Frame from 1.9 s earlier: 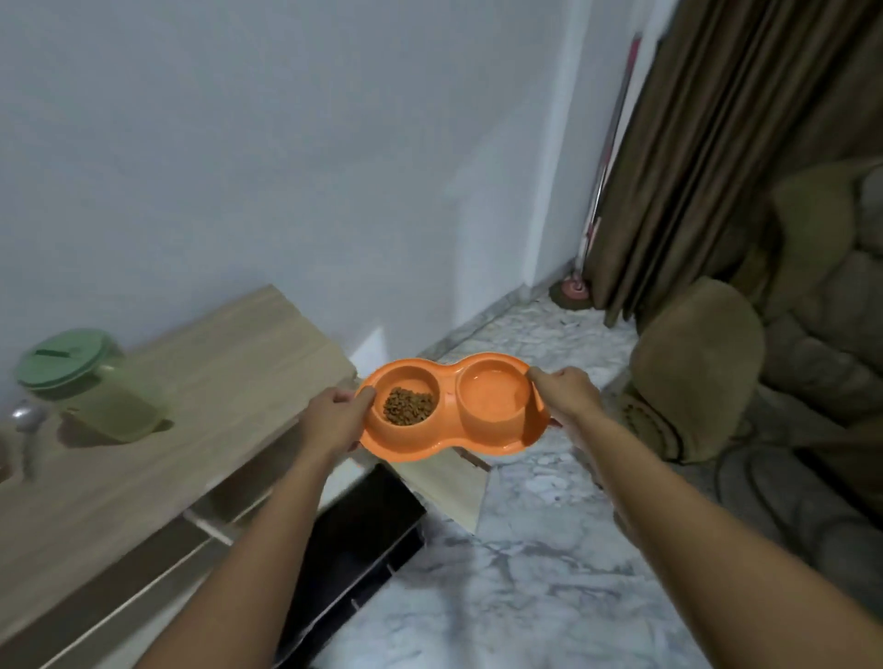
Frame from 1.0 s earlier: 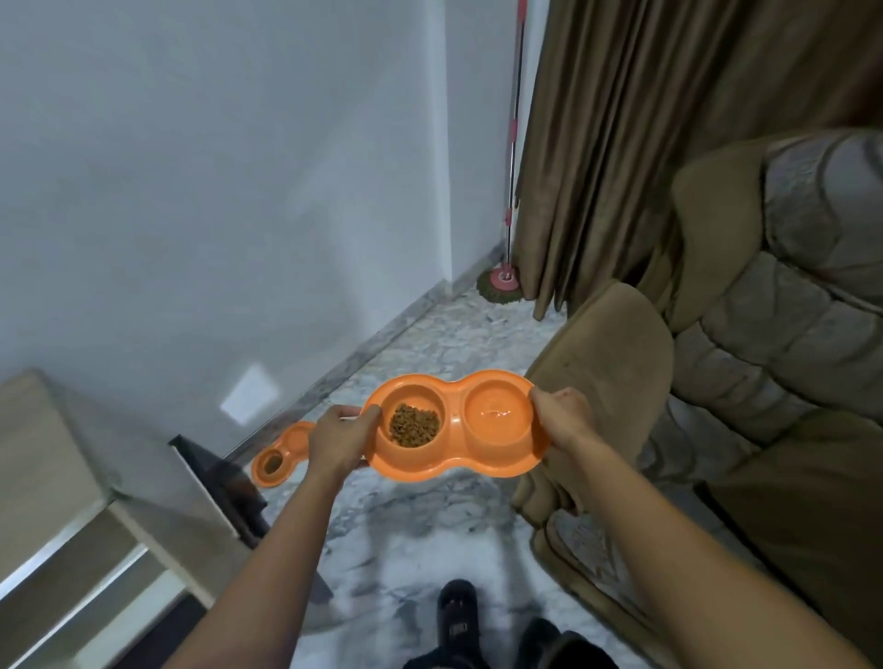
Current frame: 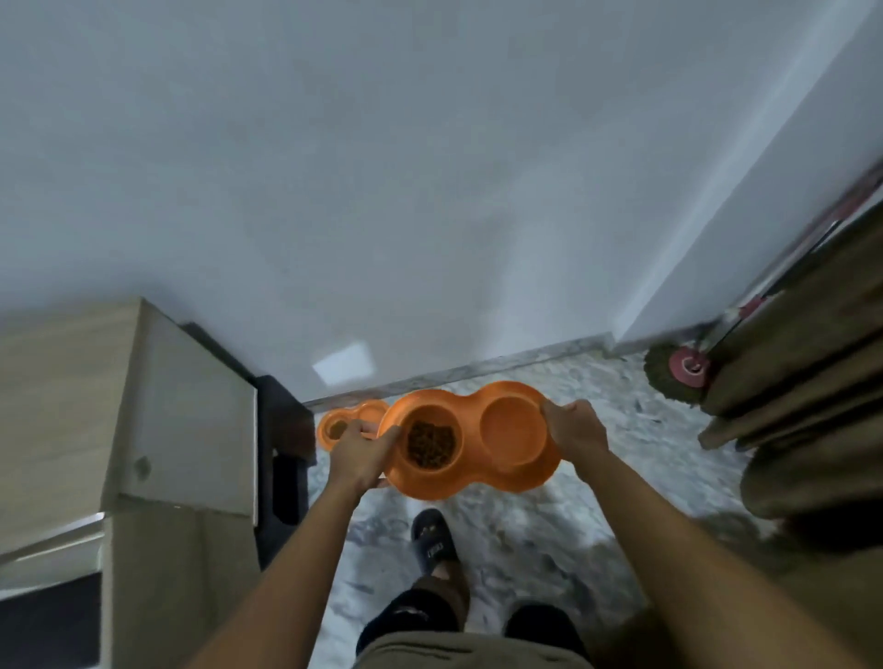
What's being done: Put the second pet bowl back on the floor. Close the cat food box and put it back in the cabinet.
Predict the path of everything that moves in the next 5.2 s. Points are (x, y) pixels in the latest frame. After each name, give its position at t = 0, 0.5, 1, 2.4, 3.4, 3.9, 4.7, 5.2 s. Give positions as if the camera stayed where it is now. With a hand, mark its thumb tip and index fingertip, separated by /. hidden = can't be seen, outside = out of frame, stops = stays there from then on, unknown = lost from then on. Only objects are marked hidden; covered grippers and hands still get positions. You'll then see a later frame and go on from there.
orange double pet bowl: (472, 440) (450, 369) (449, 393) (430, 370) hidden hidden hidden hidden
left hand: (400, 422)/(383, 430) (408, 369)/(394, 381) (419, 392)/(410, 398) (388, 383)/(372, 386) outside unknown
right hand: (542, 398)/(556, 417) (493, 347)/(506, 356) (476, 377)/(486, 385) (436, 373)/(444, 379) outside outside outside outside

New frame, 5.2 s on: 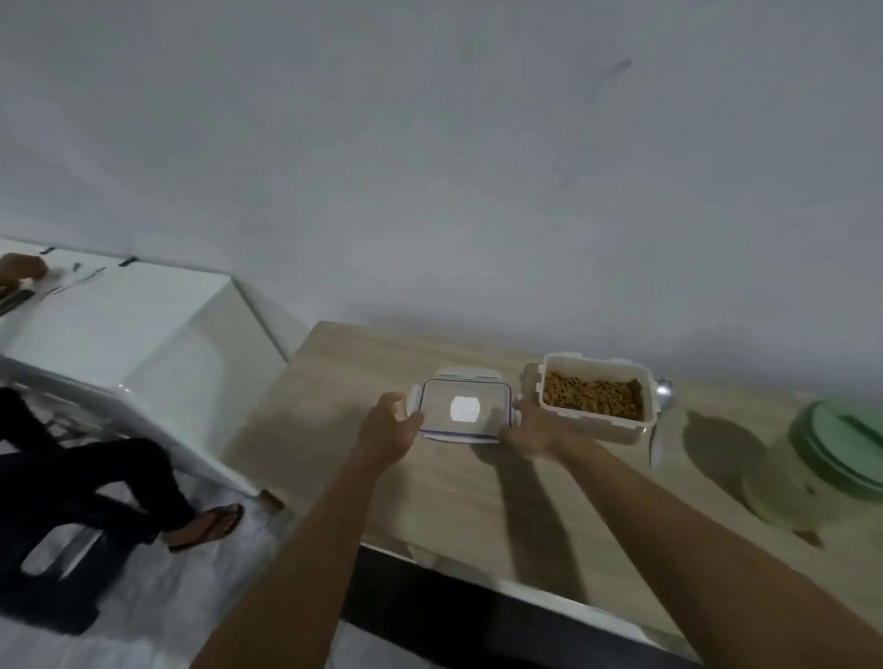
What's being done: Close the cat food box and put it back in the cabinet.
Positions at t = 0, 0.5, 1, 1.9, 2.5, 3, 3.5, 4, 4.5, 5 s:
clear plastic lid with blue label: (464, 408) (465, 415) (526, 339) (611, 333) (592, 379) (592, 391) stops
left hand: (421, 414)/(400, 399) (419, 406)/(396, 393) (460, 333)/(461, 335) (559, 311)/(535, 298) (540, 365)/(527, 358) (548, 371)/(530, 367) (549, 373)/(532, 366) (548, 369)/(533, 370) stops
right hand: (496, 425)/(513, 402) (499, 428)/(523, 378) (581, 346)/(582, 350) (680, 331)/(711, 335) (652, 375)/(676, 371) (655, 386)/(672, 385) (647, 394)/(671, 393) (653, 392)/(674, 392) (650, 395)/(671, 406) (644, 396)/(668, 410)

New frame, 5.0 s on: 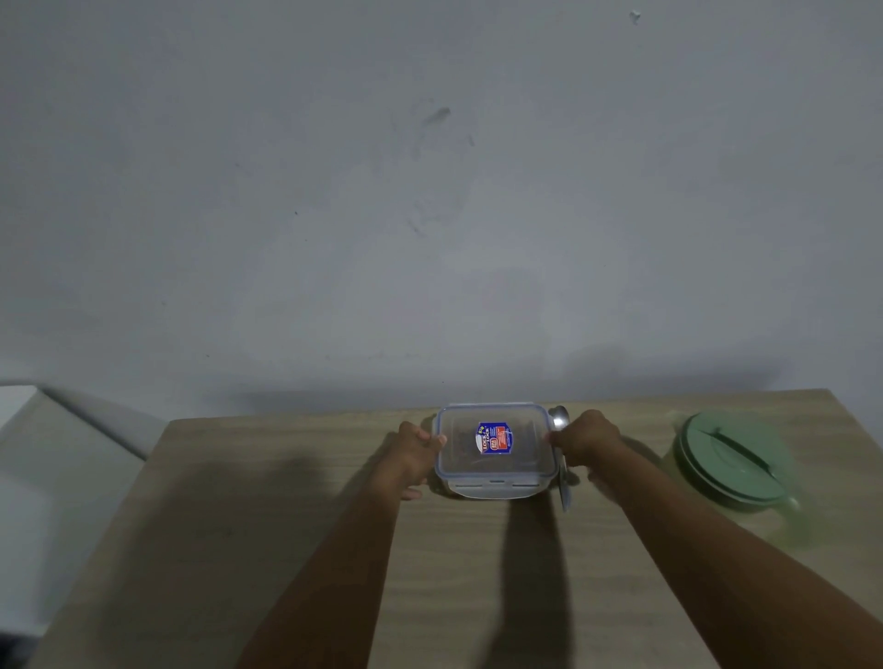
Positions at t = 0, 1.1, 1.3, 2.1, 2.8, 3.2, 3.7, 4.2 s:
left hand: (443, 432)/(429, 440) (443, 430)/(434, 442) (444, 435)/(443, 452) (501, 490)/(459, 403) (495, 489)/(456, 395) (497, 487)/(479, 401) (492, 448)/(439, 394) (466, 437)/(454, 414)
right hand: (542, 436)/(567, 443) (544, 440)/(557, 448) (545, 439)/(556, 448) (544, 435)/(558, 442) (546, 434)/(559, 441) (539, 435)/(556, 441) (544, 429)/(552, 446) (574, 467)/(578, 483)

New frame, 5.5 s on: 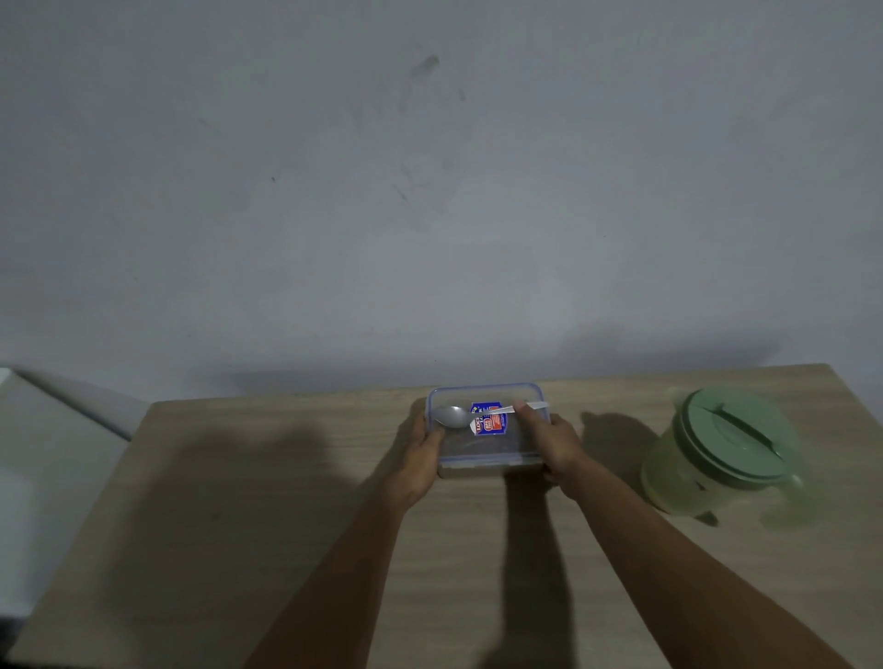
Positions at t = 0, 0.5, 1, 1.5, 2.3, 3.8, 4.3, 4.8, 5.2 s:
clear plastic lid with blue label: (488, 421) (495, 445) (582, 538) outside outside (738, 546) (748, 559) (779, 594) (779, 594)
clear plastic cat food box: (490, 450) (496, 479) (583, 585) outside outside (737, 581) (748, 586) (776, 610) (776, 610)
metal spoon: (486, 412) (492, 436) (574, 521) outside outside hidden hidden hidden hidden
left hand: (442, 421)/(446, 399) (447, 436)/(451, 417) (522, 522)/(528, 512) outside outside (692, 581)/(668, 561) (687, 603)/(665, 585) outside outside
right hand: (518, 402)/(523, 418) (527, 428)/(531, 442) (623, 517)/(617, 529) outside outside unknown

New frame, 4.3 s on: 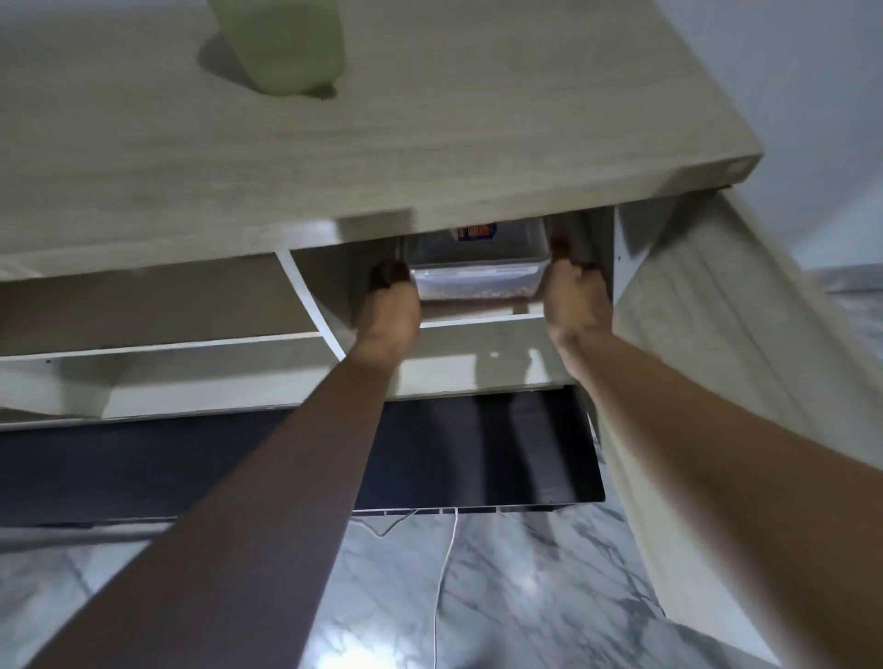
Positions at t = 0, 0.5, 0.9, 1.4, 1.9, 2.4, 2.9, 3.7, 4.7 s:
light wood cabinet door: (738, 345) (738, 345) (738, 345) (718, 408) (647, 431) (533, 371) (512, 322) (514, 300) (524, 299)
left hand: (404, 307)/(394, 300) (529, 304)/(491, 275) outside outside outside/(687, 459) (373, 431)/(256, 362) (296, 254)/(269, 316) (272, 196)/(313, 256) (258, 191)/(289, 259)
right hand: (565, 240)/(565, 267) (701, 364)/(686, 323) outside outside outside (476, 475)/(467, 369) (399, 336)/(412, 274) (346, 127)/(389, 248) (396, 169)/(443, 262)

